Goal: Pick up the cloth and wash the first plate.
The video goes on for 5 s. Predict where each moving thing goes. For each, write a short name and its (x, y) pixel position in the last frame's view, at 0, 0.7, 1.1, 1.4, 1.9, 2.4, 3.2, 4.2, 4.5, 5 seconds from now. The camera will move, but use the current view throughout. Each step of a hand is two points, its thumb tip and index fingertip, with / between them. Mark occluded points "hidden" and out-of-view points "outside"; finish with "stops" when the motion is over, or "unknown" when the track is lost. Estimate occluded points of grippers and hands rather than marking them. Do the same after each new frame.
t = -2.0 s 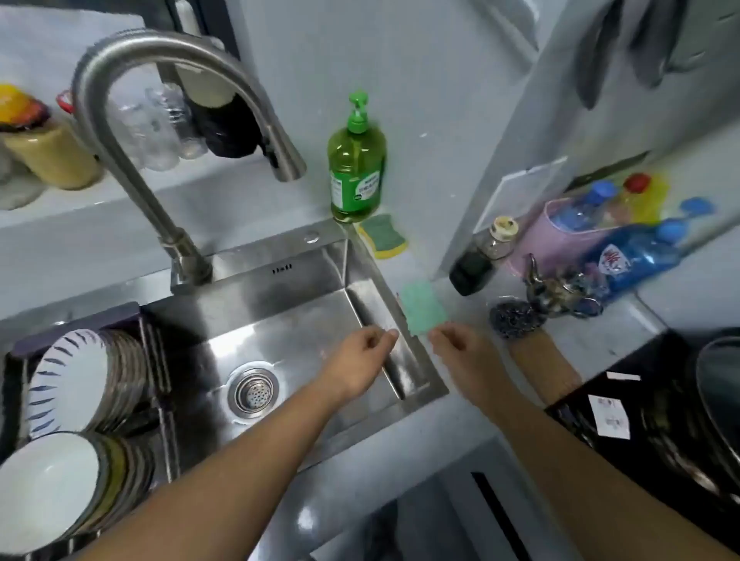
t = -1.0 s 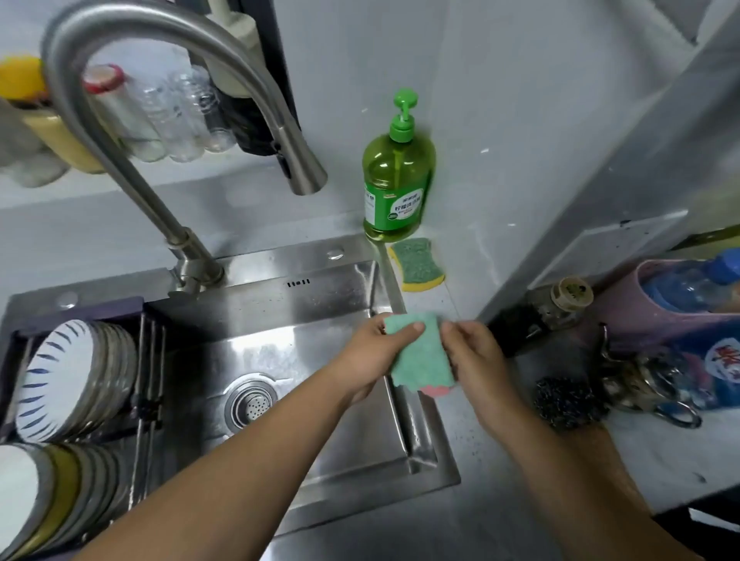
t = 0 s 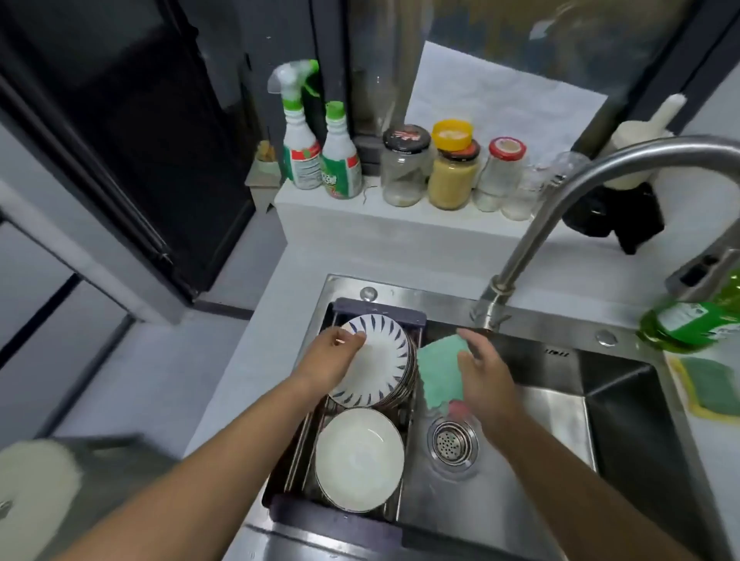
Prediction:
green and pink cloth: (443, 371) (418, 350) (414, 355) (409, 336) (416, 329) (445, 315) (646, 362) outside outside outside
white plate with blue petal rim: (370, 360) (364, 359) (363, 360) (359, 358) (363, 358) (384, 342) (508, 362) outside (720, 414) (712, 425)
left hand: (364, 331)/(356, 345) (358, 315)/(356, 330) (355, 312)/(356, 341) (353, 312)/(353, 340) (353, 306)/(352, 336) (345, 295)/(362, 315) (460, 293)/(479, 284) (612, 346)/(653, 353) (572, 328)/(593, 340) (563, 339)/(588, 364)
right hand: (464, 355)/(454, 334) (404, 345)/(405, 346) (401, 351)/(399, 344) (378, 341)/(393, 339) (403, 336)/(403, 334) (436, 325)/(431, 323) (648, 347)/(617, 333) outside/(706, 337) outside/(630, 429) outside/(614, 426)

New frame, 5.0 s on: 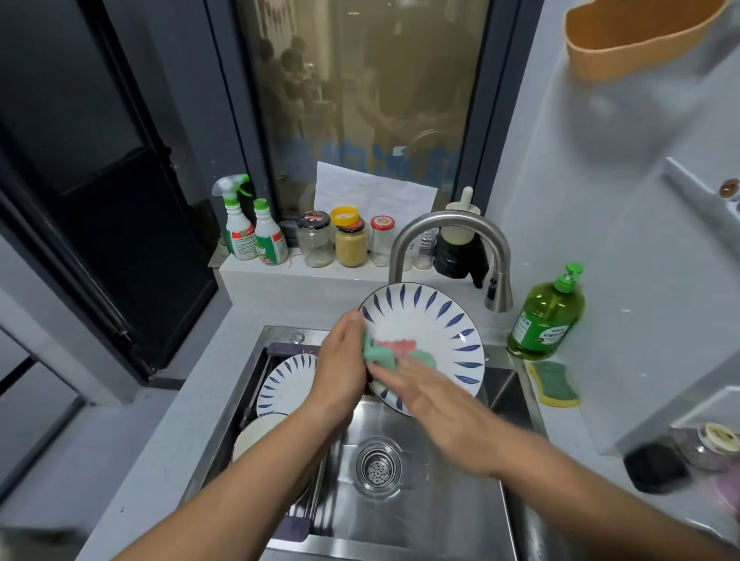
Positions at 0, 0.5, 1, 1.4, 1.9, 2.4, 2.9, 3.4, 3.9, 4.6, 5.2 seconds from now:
green and pink cloth: (393, 354) (431, 316) (447, 356) (419, 380) (418, 361) (474, 315) (456, 304) (456, 330) (462, 326) (472, 312) (474, 305)
white plate with blue petal rim: (421, 348) (436, 368) (407, 346) (426, 350) (419, 374) (440, 369) (431, 372) (416, 369) (420, 361) (411, 312) (425, 337)
left hand: (359, 317)/(379, 333) (373, 327)/(401, 329) (353, 310)/(371, 328) (366, 325)/(388, 327) (382, 355)/(414, 367) (413, 360)/(402, 341) (411, 353)/(401, 331) (406, 352)/(392, 331) (403, 345)/(391, 319) (387, 316)/(379, 311) (406, 316)/(397, 294)
right hand: (395, 379)/(367, 352) (417, 329)/(406, 306) (458, 373)/(432, 376) (425, 417)/(418, 381) (416, 395)/(410, 368) (454, 346)/(458, 311) (481, 318)/(481, 272) (447, 329)/(440, 295) (451, 318)/(445, 302) (464, 307)/(461, 289) (467, 301)/(458, 282)

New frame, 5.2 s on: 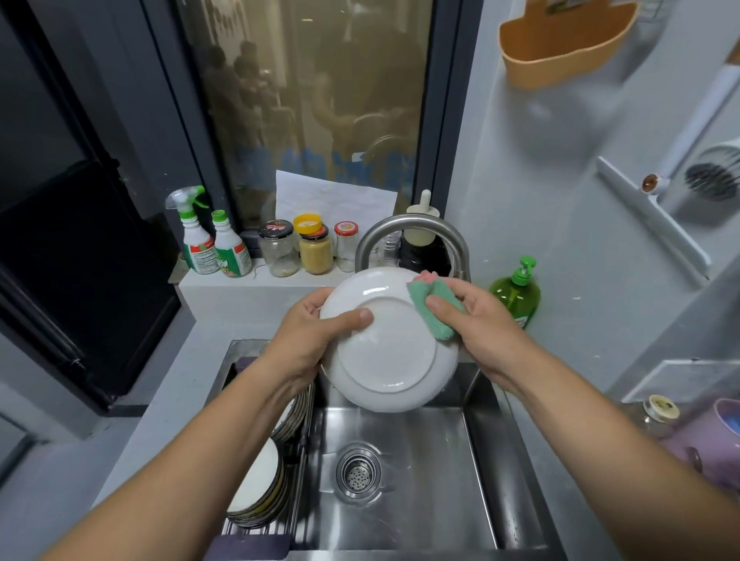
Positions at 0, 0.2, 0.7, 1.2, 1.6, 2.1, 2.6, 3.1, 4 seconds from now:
green and pink cloth: (434, 304) (427, 330) (433, 302) (437, 341) (397, 321) (383, 341) (427, 305) (438, 289) (397, 350)
white plate with blue petal rim: (390, 339) (375, 306) (395, 343) (375, 321) (380, 339) (383, 341) (376, 331) (374, 307) (338, 349)
left hand: (370, 320)/(360, 299) (345, 301)/(348, 294) (374, 330)/(367, 311) (349, 307)/(344, 300) (358, 310)/(357, 313) (355, 315)/(358, 317) (345, 307)/(345, 310) (335, 294)/(339, 294) (287, 324)/(319, 345)
right hand: (427, 300)/(417, 282) (416, 327)/(416, 308) (425, 299)/(414, 288) (432, 334)/(425, 314) (401, 328)/(400, 279) (377, 370)/(370, 318) (427, 298)/(419, 276) (436, 283)/(431, 269) (394, 351)/(383, 330)

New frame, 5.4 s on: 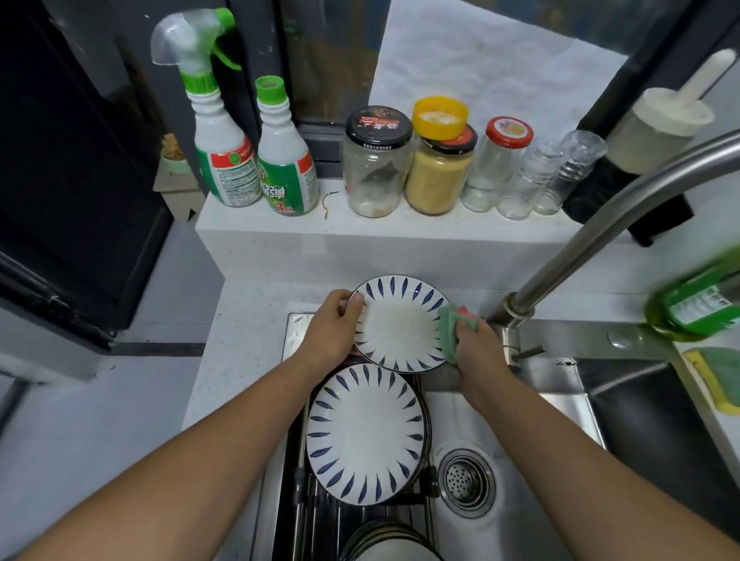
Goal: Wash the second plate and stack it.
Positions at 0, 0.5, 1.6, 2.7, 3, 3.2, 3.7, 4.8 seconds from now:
green and pink cloth: (452, 332) (456, 324) (426, 409) (420, 315) (346, 306) (327, 307) (355, 298) (434, 423)
white plate with blue petal rim: (401, 324) (405, 326) (407, 329) (354, 317) (283, 320) (267, 323) stops
left hand: (362, 290)/(363, 300) (367, 297)/(373, 306) (350, 341)/(350, 349) (295, 319)/(316, 306) (223, 330)/(246, 331) (206, 329)/(230, 331) (215, 324)/(208, 323) (358, 371)/(359, 384)
right hand: (457, 321)/(446, 321) (462, 318)/(453, 310) (428, 389)/(418, 382) (427, 300)/(421, 296) (346, 290)/(341, 288) (327, 291)/(321, 294) (359, 285)/(353, 277) (432, 407)/(423, 398)

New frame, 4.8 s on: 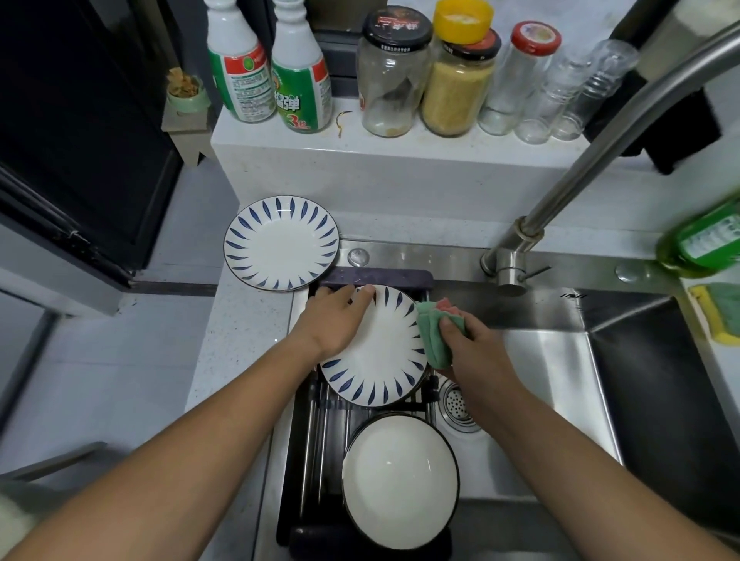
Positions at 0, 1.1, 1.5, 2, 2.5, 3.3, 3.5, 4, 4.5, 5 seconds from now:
green and pink cloth: (438, 331) (436, 327) (438, 327) (444, 312) (473, 295) (710, 330) outside outside outside outside
white plate with blue petal rim: (373, 346) (374, 348) (374, 347) (383, 342) (407, 327) (622, 405) (736, 442) outside outside outside
left hand: (368, 283)/(369, 302) (351, 283)/(354, 297) (351, 282)/(355, 296) (353, 280)/(357, 292) (368, 257)/(352, 291) (564, 299)/(602, 323) (697, 324)/(694, 343) outside outside outside
right hand: (437, 317)/(429, 310) (438, 312)/(427, 304) (439, 314)/(426, 305) (446, 297)/(433, 290) (477, 280)/(464, 269) (724, 311)/(699, 296) outside outside outside outside

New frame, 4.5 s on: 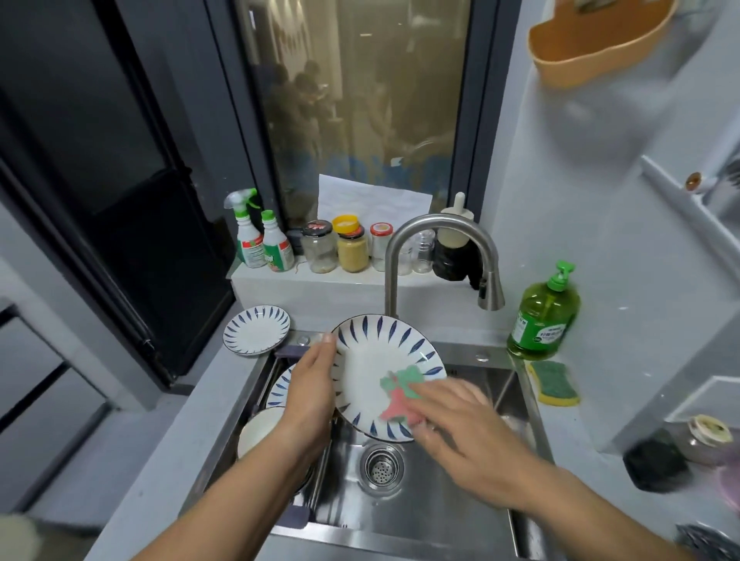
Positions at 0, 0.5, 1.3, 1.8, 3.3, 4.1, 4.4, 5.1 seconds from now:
green and pink cloth: (402, 393) (385, 349) (394, 325) (377, 337) (431, 362) (459, 294) (422, 309) (427, 311)
white plate with blue petal rim: (385, 377) (393, 387) (385, 363) (408, 349) (392, 360) (402, 356) (406, 369) (393, 339)
left hand: (332, 331)/(355, 341) (338, 343)/(364, 349) (330, 319)/(354, 333) (351, 327)/(367, 335) (351, 340)/(373, 349) (387, 352)/(379, 338) (401, 356)/(392, 344) (377, 326)/(372, 319)
right hand: (415, 425)/(392, 395) (375, 392)/(378, 337) (387, 366)/(392, 314) (351, 364)/(350, 334) (405, 370)/(409, 370) (470, 290)/(459, 276) (417, 324)/(405, 305) (438, 308)/(425, 284)

